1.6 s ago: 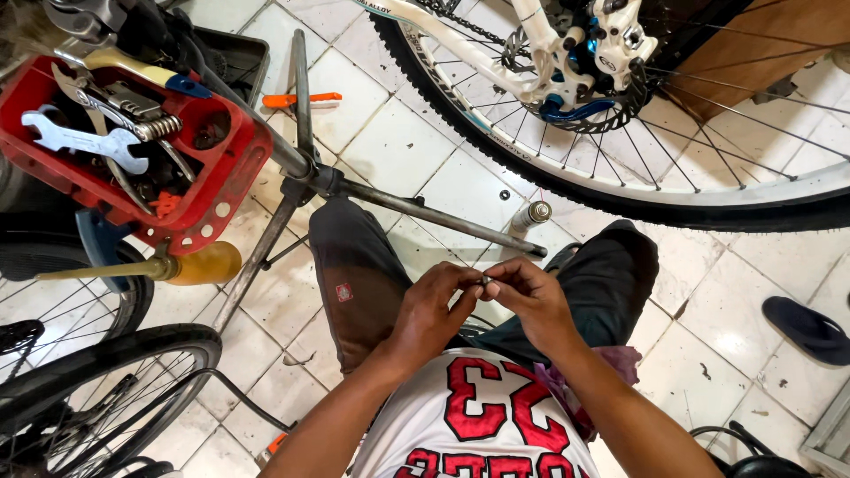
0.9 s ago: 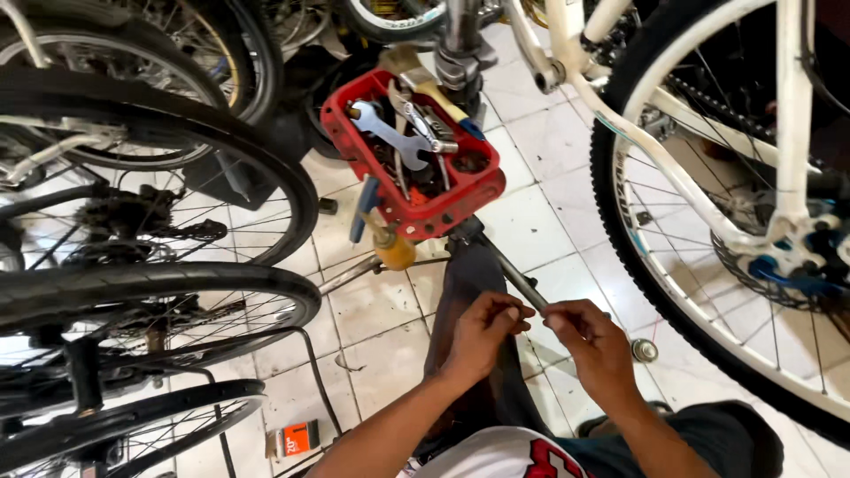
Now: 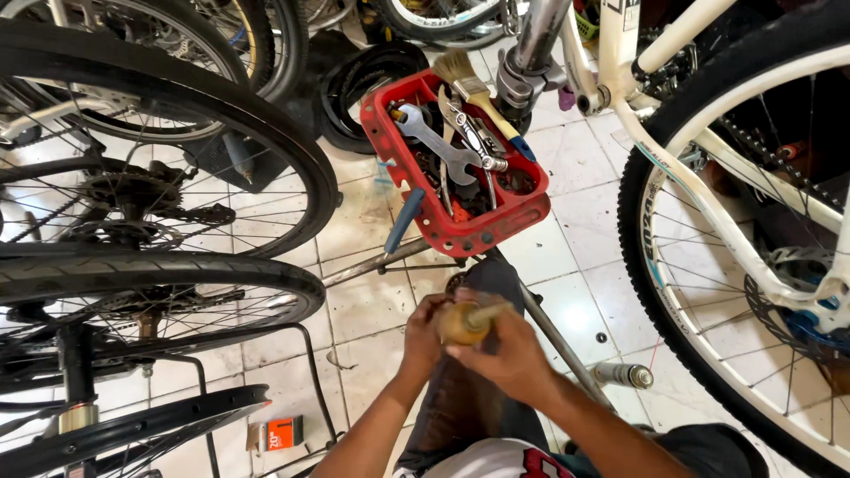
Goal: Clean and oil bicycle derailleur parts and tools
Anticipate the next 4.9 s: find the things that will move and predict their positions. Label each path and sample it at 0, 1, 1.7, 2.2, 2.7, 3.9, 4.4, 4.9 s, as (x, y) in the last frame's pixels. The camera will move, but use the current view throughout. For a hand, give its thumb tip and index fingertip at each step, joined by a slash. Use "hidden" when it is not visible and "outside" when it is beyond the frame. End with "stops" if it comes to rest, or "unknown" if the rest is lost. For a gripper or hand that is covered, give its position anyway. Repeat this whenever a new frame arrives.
yellow oil bottle with long nozzle: (462, 323) (619, 301) (610, 295) (609, 292) (612, 294) (609, 302) (605, 302) (596, 300)
left hand: (451, 301)/(454, 295) (477, 304)/(482, 305) (472, 299)/(478, 299) (472, 299)/(479, 298) (475, 299)/(482, 296) (474, 299)/(468, 296) (475, 300)/(469, 296) (466, 292)/(469, 286)
right hand: (453, 347)/(464, 294) (640, 307)/(622, 275) (638, 290)/(614, 271) (641, 284)/(615, 270) (649, 292)/(618, 272) (644, 300)/(614, 279) (648, 299)/(610, 279) (596, 329)/(595, 275)

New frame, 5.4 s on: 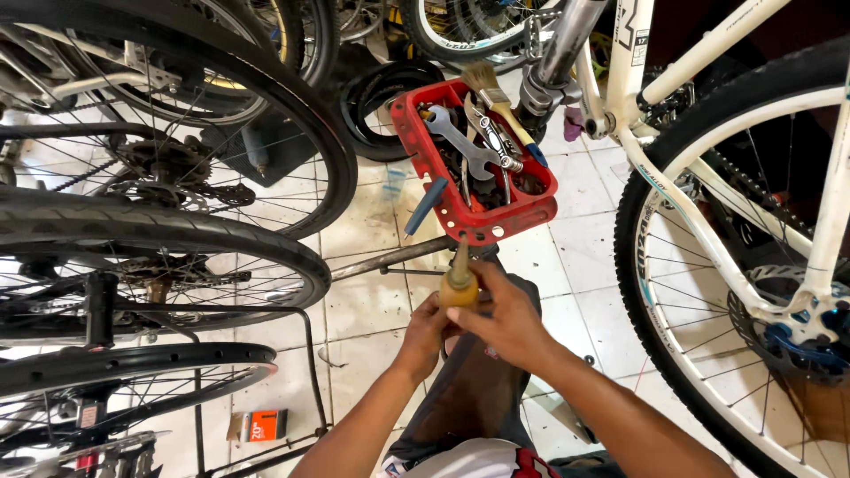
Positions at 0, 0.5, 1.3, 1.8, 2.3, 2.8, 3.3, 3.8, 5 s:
yellow oil bottle with long nozzle: (458, 289) (436, 254) stops
small dark metal derailleur part: hidden hidden (556, 347) (625, 390) (645, 390) (635, 388) (632, 385) (629, 383) (664, 398)
left hand: (456, 302)/(460, 302) (461, 317)/(461, 316) (546, 338)/(545, 333) (618, 380)/(617, 379) (636, 384)/(637, 376) (632, 389)/(632, 379) (627, 385)/(630, 373) (629, 387)/(627, 373) (661, 400)/(671, 394)
right hand: (446, 313)/(460, 262) (426, 273)/(450, 240) (555, 362)/(570, 344) (626, 400)/(635, 389) (646, 404)/(655, 392) (633, 397)/(643, 387) (628, 396)/(640, 387) (632, 393)/(633, 383) (659, 406)/(660, 399)

